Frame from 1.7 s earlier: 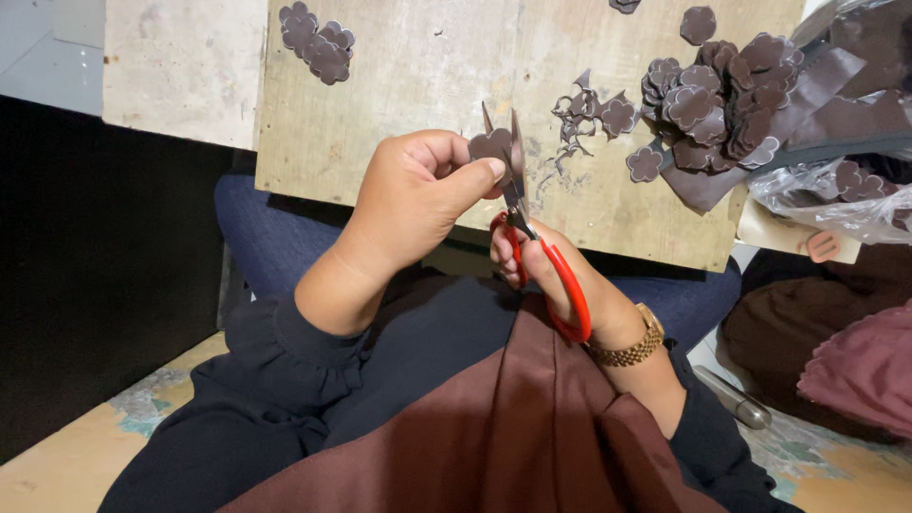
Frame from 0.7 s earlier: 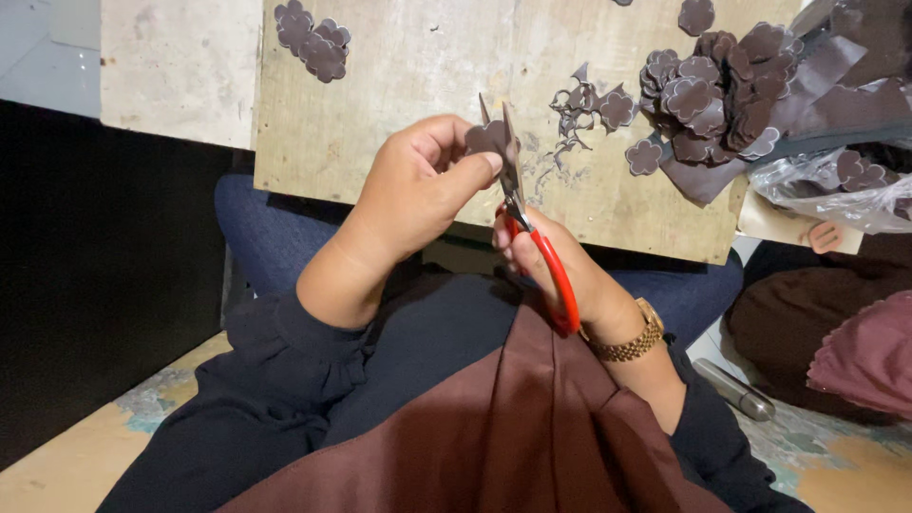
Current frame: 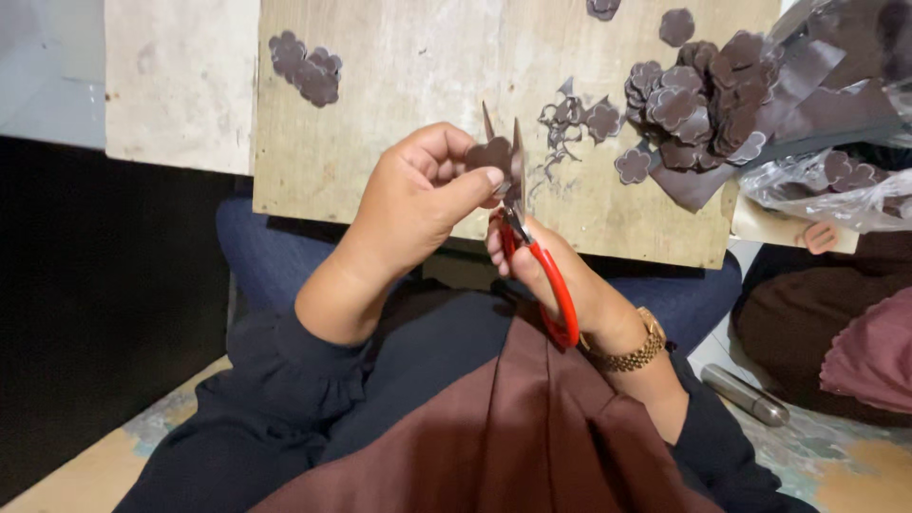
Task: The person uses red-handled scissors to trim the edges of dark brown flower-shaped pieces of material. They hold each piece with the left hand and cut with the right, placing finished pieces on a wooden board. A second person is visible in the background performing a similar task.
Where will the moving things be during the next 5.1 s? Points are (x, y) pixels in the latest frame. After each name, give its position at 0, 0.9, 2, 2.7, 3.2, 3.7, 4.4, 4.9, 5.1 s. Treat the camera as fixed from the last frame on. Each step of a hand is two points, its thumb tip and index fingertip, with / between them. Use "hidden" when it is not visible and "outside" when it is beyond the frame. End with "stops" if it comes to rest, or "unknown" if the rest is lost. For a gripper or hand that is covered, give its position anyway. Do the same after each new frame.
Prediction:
brown flower cutout: (490, 160) (498, 168) (495, 170) (491, 172) (487, 170) (497, 188) (496, 191) (493, 184) (492, 179)
left hand: (492, 174)/(489, 168) (495, 178)/(491, 168) (491, 178)/(492, 171) (490, 180)/(491, 172) (487, 177)/(489, 174) (494, 191)/(497, 191) (494, 192)/(497, 196) (494, 185)/(493, 186) (495, 181)/(494, 182)
right hand: (521, 251)/(489, 240) (535, 266)/(482, 234) (536, 271)/(483, 231) (532, 277)/(478, 232) (526, 274)/(484, 228) (538, 280)/(484, 240) (532, 261)/(488, 250) (518, 246)/(496, 256) (522, 240)/(502, 258)

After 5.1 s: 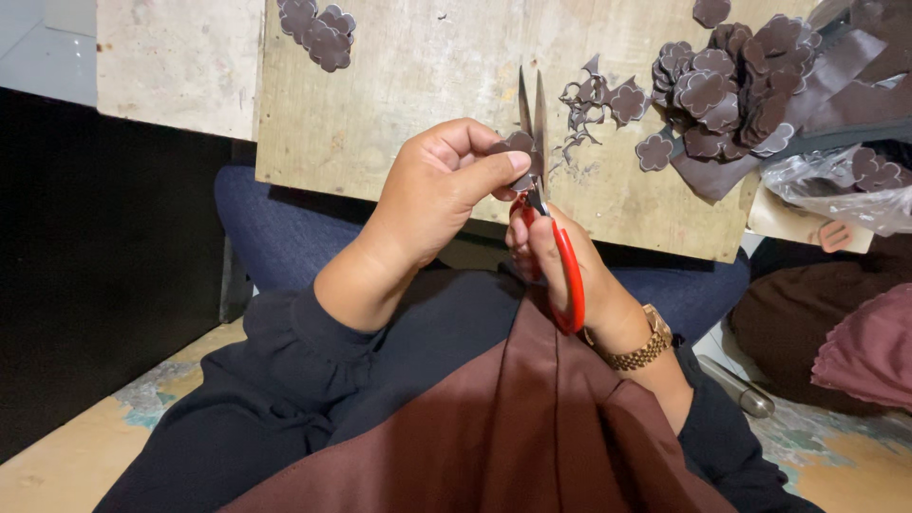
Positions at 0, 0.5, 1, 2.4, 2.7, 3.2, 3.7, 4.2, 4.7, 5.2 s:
red-handled scissors: (539, 205) (592, 168) (592, 197) (560, 199) (561, 197) (561, 197) (558, 203) (555, 209) (547, 215) (545, 215)
brown flower cutout: (514, 157) (500, 135) (525, 135) (544, 113) (544, 112) (541, 111) (532, 117) (525, 123) (517, 131) (516, 137)
left hand: (517, 159)/(516, 160) (508, 142)/(512, 130) (533, 147)/(528, 142) (541, 135)/(532, 120) (541, 135)/(532, 115) (541, 133)/(531, 113) (533, 136)/(524, 121) (526, 140)/(518, 125) (517, 148)/(506, 127) (520, 153)/(507, 126)
right hand: (541, 222)/(516, 241) (587, 173)/(561, 192) (584, 226)/(558, 208) (565, 234)/(522, 221) (569, 227)/(524, 227) (569, 224)/(531, 235) (564, 226)/(526, 233) (564, 235)/(533, 248) (557, 241)/(532, 257) (556, 241)/(523, 253)

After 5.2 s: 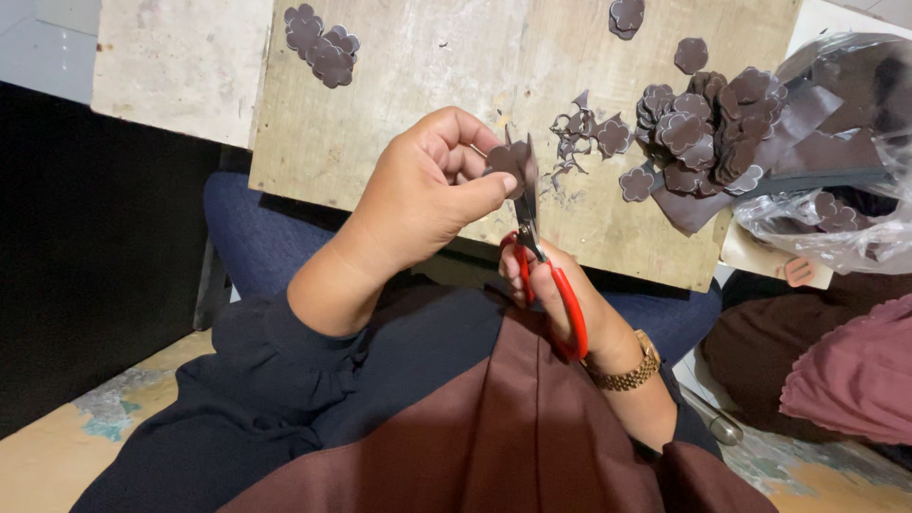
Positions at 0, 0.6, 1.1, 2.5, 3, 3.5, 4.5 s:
brown flower cutout: (507, 167) (508, 172) (508, 177) (518, 188) (525, 191) (529, 207) (535, 199)
left hand: (511, 182)/(499, 156) (511, 184)/(496, 155) (507, 191)/(497, 160) (519, 198)/(511, 190) (524, 194)/(521, 188) (526, 205)/(525, 202) (534, 192)/(532, 191)
right hand: (540, 266)/(508, 275) (541, 265)/(512, 282) (539, 274)/(502, 273) (549, 284)/(501, 272) (556, 283)/(502, 272) (559, 284)/(503, 276) (551, 258)/(514, 262)

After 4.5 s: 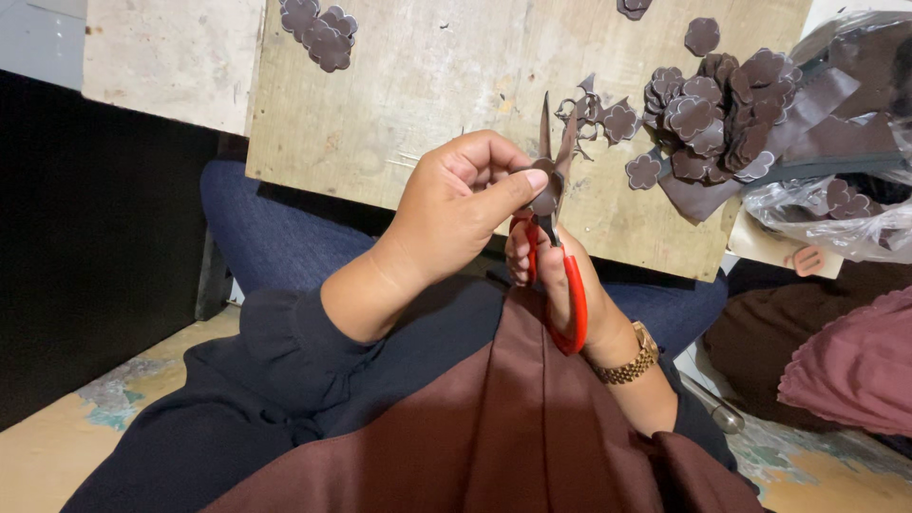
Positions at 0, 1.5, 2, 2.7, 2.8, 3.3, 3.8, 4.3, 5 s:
red-handled scissors: (547, 227) (558, 215) (558, 212) (577, 206) (577, 206) (657, 212) (669, 218) (664, 211) (749, 133)
brown flower cutout: (540, 185) (505, 157) (507, 160) (343, 36) (349, 37) (379, 46) stops
brown flower piece with jagged excess material: (617, 121) (617, 121) (617, 121) (617, 121) (617, 121) (617, 121) (617, 121) (629, 121) (671, 102)
left hand: (538, 179)/(536, 178) (511, 175)/(527, 143) (468, 149)/(526, 136) (350, 41)/(349, 27) (328, 10)/outside (511, 210)/(476, 83) (627, 161)/(617, 61) (621, 133)/(630, 109) (647, 94)/(644, 37)
right hand: (555, 247)/(517, 251) (565, 237)/(529, 251) (566, 235)/(528, 250) (581, 213)/(555, 236) (580, 214)/(555, 239) (664, 219)/(621, 234) (678, 222)/(631, 234) (664, 214)/(626, 231) (659, 124)/(682, 132)

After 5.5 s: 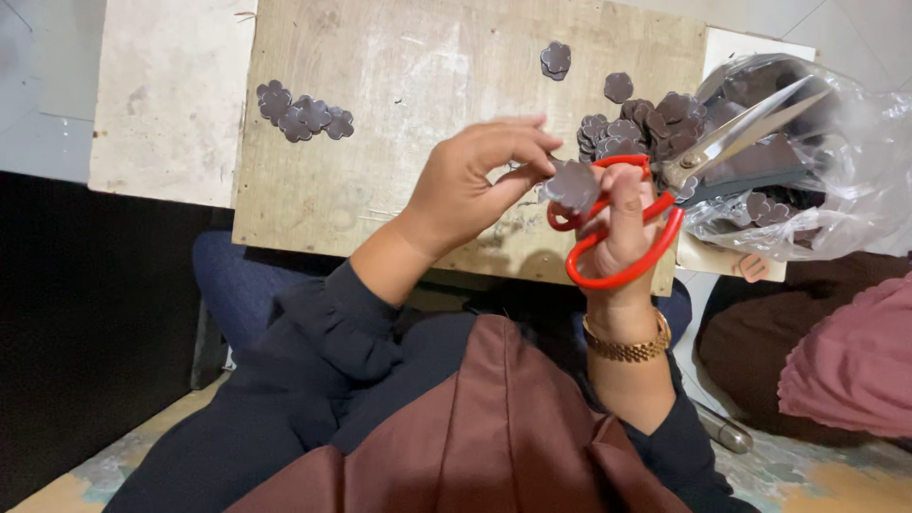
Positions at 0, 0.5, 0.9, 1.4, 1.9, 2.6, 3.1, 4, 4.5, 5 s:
red-handled scissors: (670, 182) (675, 196) (563, 199) (529, 214) (540, 212) (541, 211) (536, 217) (528, 223) stops
brown flower piece with jagged excess material: (570, 185) (548, 179) (515, 142) (503, 142) (518, 151) (513, 151) (505, 151) (500, 157) (498, 154) (492, 157)
left hand: (538, 175)/(543, 166) (542, 193)/(544, 186) (508, 150)/(498, 133) (500, 148)/(484, 142) (515, 161)/(492, 165) (509, 157)/(489, 162) (500, 155)/(482, 158) (509, 171)/(478, 162) (504, 171)/(476, 161) (497, 171)/(474, 157)
right hand: (614, 173)/(599, 178) (575, 193)/(601, 191) (516, 228)/(525, 210) (518, 235)/(493, 227) (536, 234)/(497, 229) (544, 235)/(509, 252) (539, 236)/(511, 252) (526, 246)/(498, 238) (531, 244)/(506, 255) (525, 245)/(510, 260)

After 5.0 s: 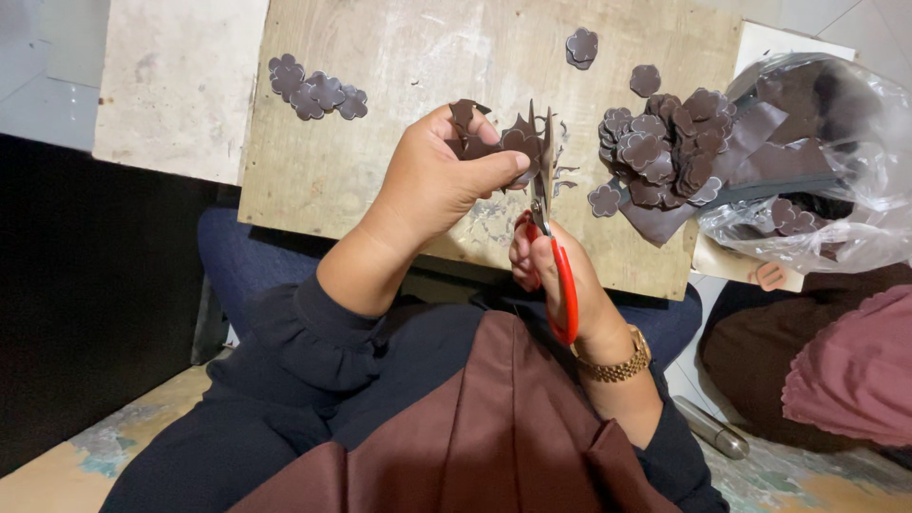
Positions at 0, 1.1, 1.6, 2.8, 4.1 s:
left hand: (517, 161)/(493, 145) (520, 162)/(514, 142) (519, 163)/(510, 143) (509, 169)/(493, 133) (512, 175)/(491, 141)

